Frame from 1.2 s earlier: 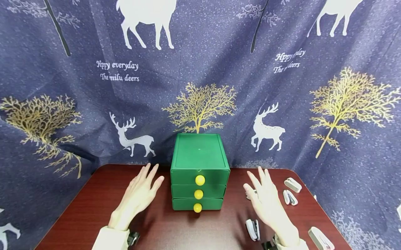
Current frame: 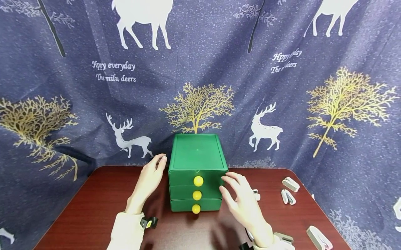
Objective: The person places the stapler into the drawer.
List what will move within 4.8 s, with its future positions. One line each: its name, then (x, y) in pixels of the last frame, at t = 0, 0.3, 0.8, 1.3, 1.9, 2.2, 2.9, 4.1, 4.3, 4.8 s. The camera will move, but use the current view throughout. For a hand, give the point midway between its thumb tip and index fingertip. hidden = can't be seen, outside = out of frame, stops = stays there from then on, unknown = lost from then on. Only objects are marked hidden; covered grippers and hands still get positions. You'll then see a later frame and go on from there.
green drawer with yellow knob: (199, 178) (199, 178) (199, 178) (198, 178) (198, 178) (198, 181) (199, 192) (198, 213) stops
left hand: (164, 156) (167, 152) (170, 150) (173, 153) stops
right hand: (221, 183) (211, 184) (202, 182) (197, 184) (196, 184) (196, 187) (196, 200) (196, 225) (197, 225) (200, 228)

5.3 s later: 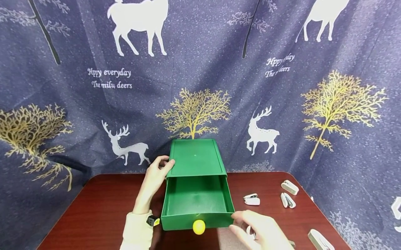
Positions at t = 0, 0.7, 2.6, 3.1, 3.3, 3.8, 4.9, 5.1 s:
rounded white stapler: (321, 241) hidden hidden (317, 231) (314, 224) (310, 213) (262, 195) (256, 194)
right hand: (229, 227) (287, 205) unknown

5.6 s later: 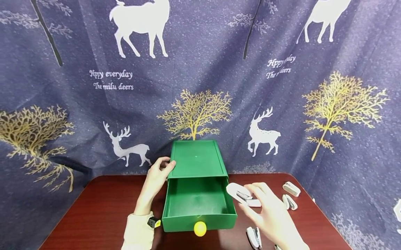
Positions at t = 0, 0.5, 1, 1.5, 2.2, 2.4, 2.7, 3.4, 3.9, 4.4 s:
rounded white stapler: (239, 192) (213, 193) (194, 193) (190, 195) (184, 202) stops
right hand: (241, 198) (216, 197) (200, 198) (193, 200) (189, 209) (188, 210) (187, 210) (190, 191) (235, 185) (253, 207)

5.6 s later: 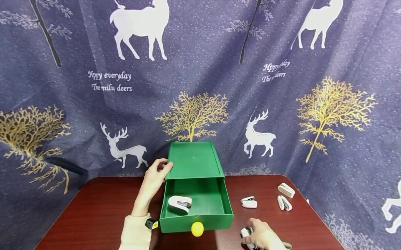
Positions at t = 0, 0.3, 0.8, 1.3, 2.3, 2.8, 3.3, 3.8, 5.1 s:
white stapler with metal strip: (249, 238) (249, 236) (251, 234) (251, 222) (253, 196) (248, 191) (226, 184) (209, 189) (196, 192)
right hand: (244, 237) (246, 236) (250, 233) (250, 220) (253, 195) (248, 189) (224, 183) (204, 187) (196, 196)

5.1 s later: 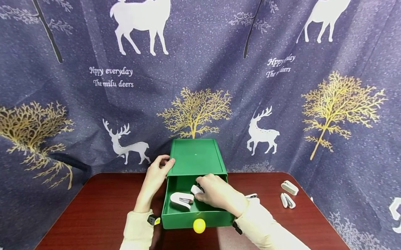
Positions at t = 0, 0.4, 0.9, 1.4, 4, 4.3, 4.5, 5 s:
gray and white stapler: hidden hidden hidden hidden hidden (279, 236) (275, 229) (263, 208)
right hand: (198, 193) (193, 191) (199, 192) (223, 195) unknown

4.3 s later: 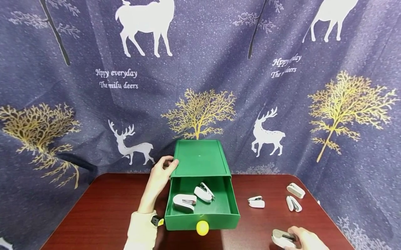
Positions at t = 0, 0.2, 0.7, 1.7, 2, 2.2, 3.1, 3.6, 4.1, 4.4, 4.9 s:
gray and white stapler: (284, 240) (280, 233) (267, 210) (230, 196) (220, 198) (220, 198) (214, 206) stops
right hand: (286, 243) (284, 237) (270, 214) (232, 198) (224, 198) (223, 199) (219, 208) (221, 208) (214, 204) (215, 195) (217, 210)

